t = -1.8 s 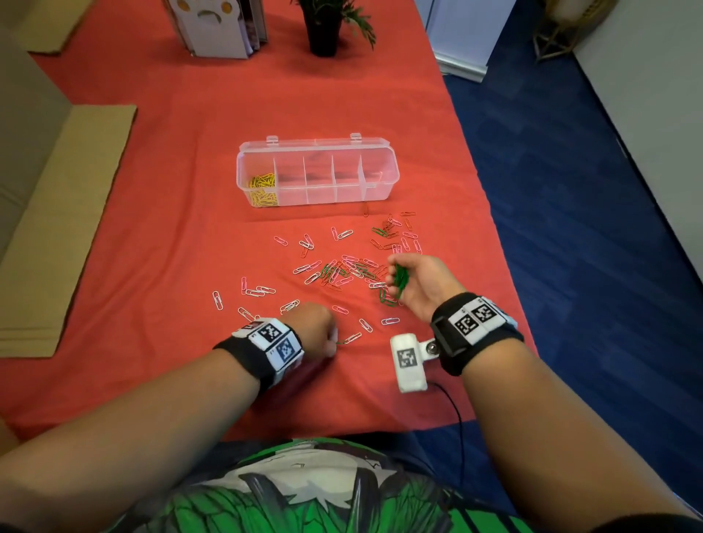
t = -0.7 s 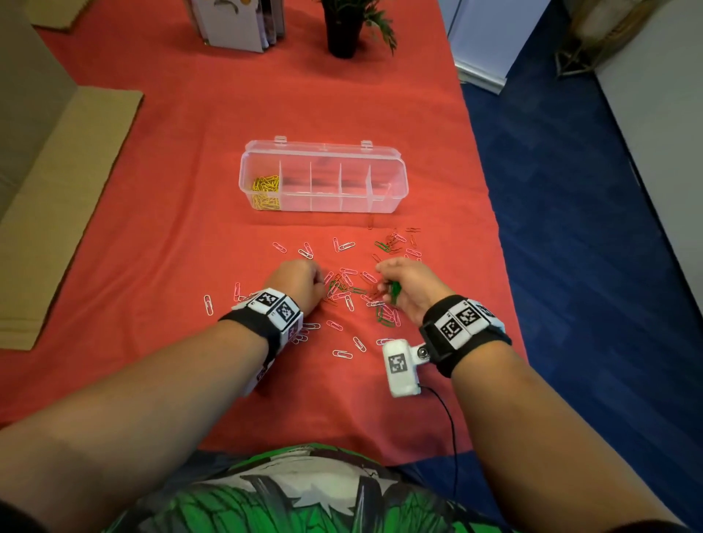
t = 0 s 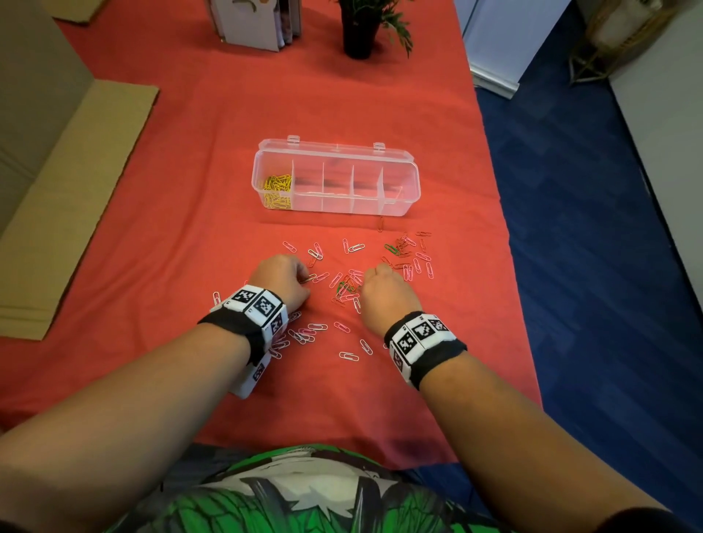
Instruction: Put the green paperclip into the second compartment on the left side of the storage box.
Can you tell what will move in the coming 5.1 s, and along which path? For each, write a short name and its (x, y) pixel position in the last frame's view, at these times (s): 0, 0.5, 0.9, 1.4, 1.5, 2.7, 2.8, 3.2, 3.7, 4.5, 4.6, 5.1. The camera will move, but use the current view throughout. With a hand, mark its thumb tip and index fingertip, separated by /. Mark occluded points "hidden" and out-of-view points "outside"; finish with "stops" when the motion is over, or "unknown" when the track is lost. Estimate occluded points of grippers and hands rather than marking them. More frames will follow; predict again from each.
bunch of green paperclips: hidden hidden hidden (380, 289) (381, 294) hidden hidden hidden hidden (379, 280) (381, 277) (373, 240)
bunch of green paperclips: hidden hidden hidden hidden hidden (317, 288) (314, 288) (316, 289) (316, 282) (298, 202) (298, 179) (308, 185)
left hand: (308, 290)/(311, 280) (292, 304)/(284, 295) (287, 295)/(284, 305) (286, 302)/(287, 301) (288, 303)/(286, 305) (314, 267)/(334, 274) (310, 260)/(328, 271) (301, 252)/(334, 278) (308, 259)/(329, 268) (301, 170)/(310, 179) (301, 147)/(306, 155) (299, 142)/(305, 141)
right hand: (375, 296)/(372, 283) (363, 300)/(363, 286) (362, 284)/(359, 285) (370, 266)/(368, 268) (361, 273)/(362, 274) (368, 298)/(349, 298) (372, 297)/(354, 298) (322, 283)/(319, 274) (311, 288)/(312, 271) (374, 266)/(365, 258) (375, 265)/(364, 254) (373, 233)/(358, 215)

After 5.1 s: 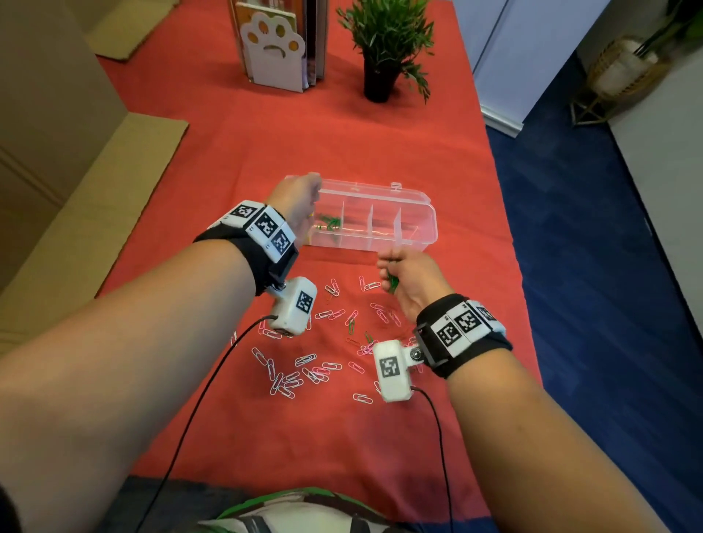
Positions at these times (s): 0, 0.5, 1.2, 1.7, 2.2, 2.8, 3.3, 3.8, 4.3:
left hand: (326, 187)/(331, 186) (278, 271)/(282, 260) (342, 324)/(352, 319) (345, 327)/(355, 318) (341, 330)/(346, 320) (341, 315)/(357, 313) (373, 339)/(381, 332) (356, 347)/(352, 341) (347, 350)/(351, 350)
right hand: (391, 275)/(379, 257) (337, 199)/(321, 184) (408, 323)/(398, 323) (398, 355)/(398, 345) (435, 338)/(431, 329) (398, 362)/(395, 362) (435, 338)/(432, 342) (404, 346)/(402, 343) (427, 292)/(423, 284)

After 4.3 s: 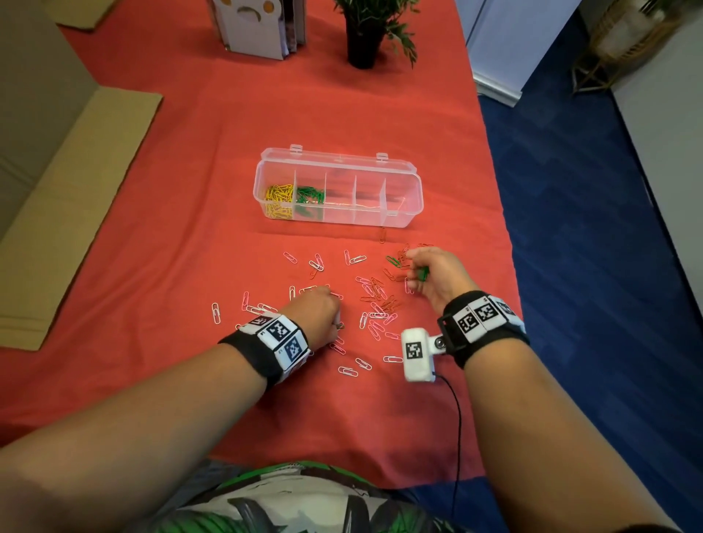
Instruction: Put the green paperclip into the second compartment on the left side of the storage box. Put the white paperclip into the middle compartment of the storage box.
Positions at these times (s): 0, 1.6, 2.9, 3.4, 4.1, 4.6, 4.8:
small bunch of green paperclips: (422, 273) (373, 216) hidden hidden hidden hidden hidden
bunch of white paperclips: hidden hidden hidden hidden (254, 311) (246, 297) (243, 292)
left hand: (332, 324)/(336, 324) (281, 186)/(286, 179) (302, 363)/(312, 339) (299, 335)/(303, 332) (261, 282)/(270, 289) (288, 294)/(288, 291) (280, 300)/(282, 303)
right hand: (412, 263)/(408, 255) (372, 209)/(357, 199) (353, 375)/(360, 362) (368, 359)/(347, 358) (368, 317)/(375, 299) (344, 299)/(329, 289) (324, 283)/(321, 277)

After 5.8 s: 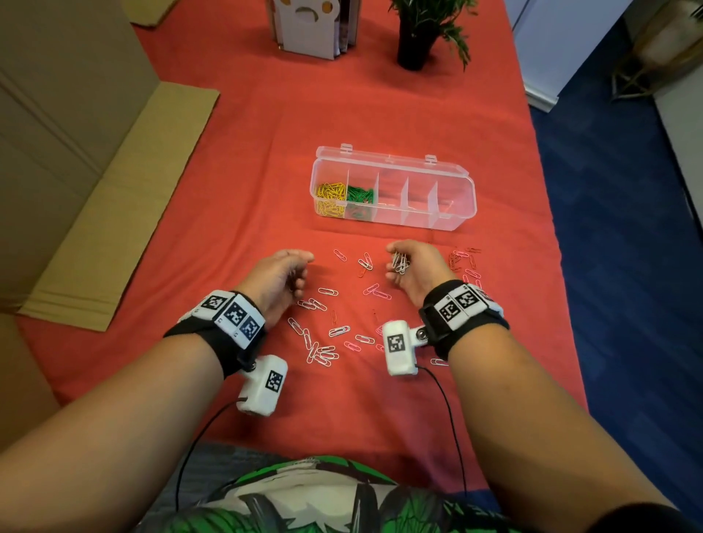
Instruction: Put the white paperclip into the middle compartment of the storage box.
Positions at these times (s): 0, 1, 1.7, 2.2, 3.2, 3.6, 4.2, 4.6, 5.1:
bunch of white paperclips: (293, 279) hidden hidden hidden (307, 289) (330, 295) (333, 301) (308, 294) hidden
bunch of white paperclips: (400, 263) hidden hidden hidden (372, 300) (356, 309) (351, 304) (372, 298) hidden
left hand: (306, 265)/(310, 256) (317, 291)/(310, 292) (324, 274)/(322, 273) (322, 277)/(318, 276) (318, 269)/(314, 276) (342, 276)/(341, 280) (343, 288)/(352, 272) (316, 287)/(328, 257) (302, 310)/(309, 304)
right hand: (391, 249)/(388, 247) (364, 276)/(365, 265) (409, 256)/(406, 252) (408, 262)/(405, 255) (363, 286)/(357, 284) (350, 288)/(341, 290) (351, 288)/(333, 282) (370, 292)/(361, 278) (330, 297)/(329, 280)

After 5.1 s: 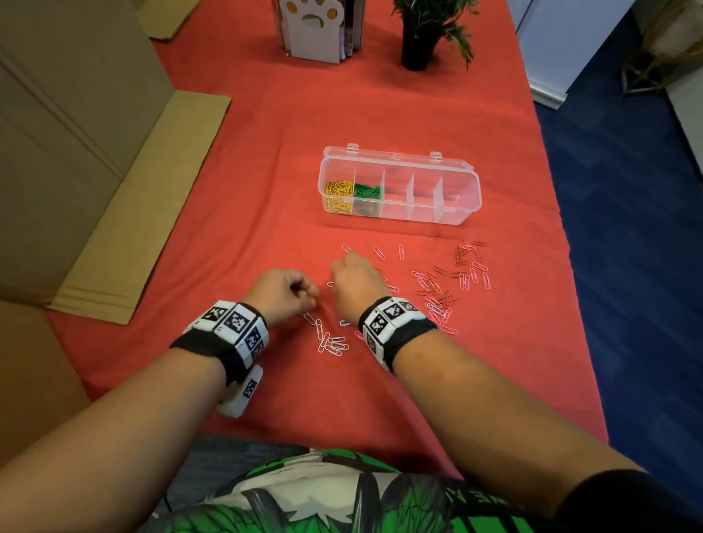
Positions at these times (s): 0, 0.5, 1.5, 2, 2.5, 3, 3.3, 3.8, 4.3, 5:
bunch of white paperclips: hidden hidden hidden hidden (406, 321) (392, 316) (385, 314) hidden hidden (400, 309)
left hand: (312, 302)/(319, 296) (311, 322)/(313, 317) (324, 337)/(331, 328) (314, 299)/(327, 298) (346, 349)/(347, 338) (338, 335)/(340, 331) (330, 309)/(337, 305) (340, 329)/(335, 326) (335, 335)/(328, 338) (298, 270)/(298, 287)
right hand: (339, 290)/(337, 274) (346, 300)/(340, 287) (372, 300)/(359, 294) (381, 314)/(370, 300) (388, 301)/(389, 302) (383, 333)/(377, 319) (373, 316)/(371, 314) (367, 319)/(350, 318) (353, 328)/(357, 313) (393, 296)/(395, 294)

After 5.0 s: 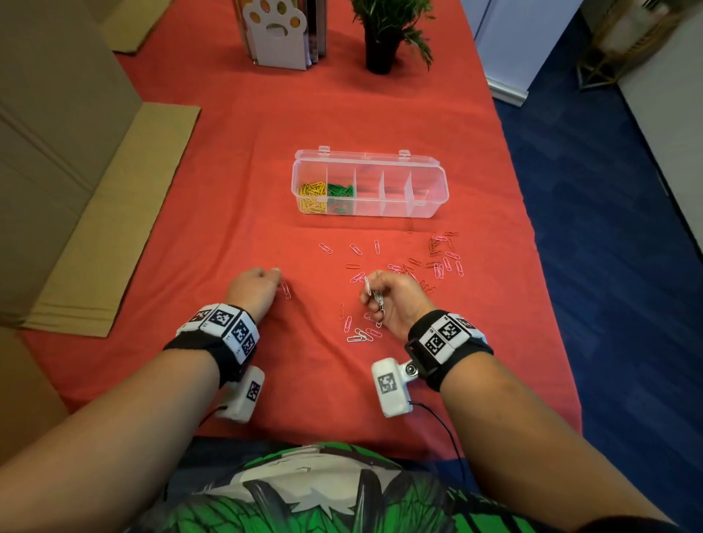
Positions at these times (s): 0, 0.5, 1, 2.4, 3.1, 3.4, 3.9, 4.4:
bunch of white paperclips: hidden hidden (298, 301) (352, 178) (357, 196) stops
bunch of white paperclips: (378, 300) hidden hidden (427, 239) hidden hidden hidden hidden
left hand: (277, 270)/(278, 287) (272, 295)/(262, 310) (297, 297)/(305, 289) (363, 163)/(373, 157) (311, 202)/(318, 198) (308, 197)/(311, 196) (357, 248)/(358, 245) (413, 297)/(420, 294)
right hand: (371, 288)/(371, 285) (358, 322)/(363, 323) (363, 328)/(361, 325) (427, 228)/(414, 223) (391, 156)/(379, 147) (364, 172)/(346, 169) (413, 246)/(407, 251) (430, 343)/(431, 334)

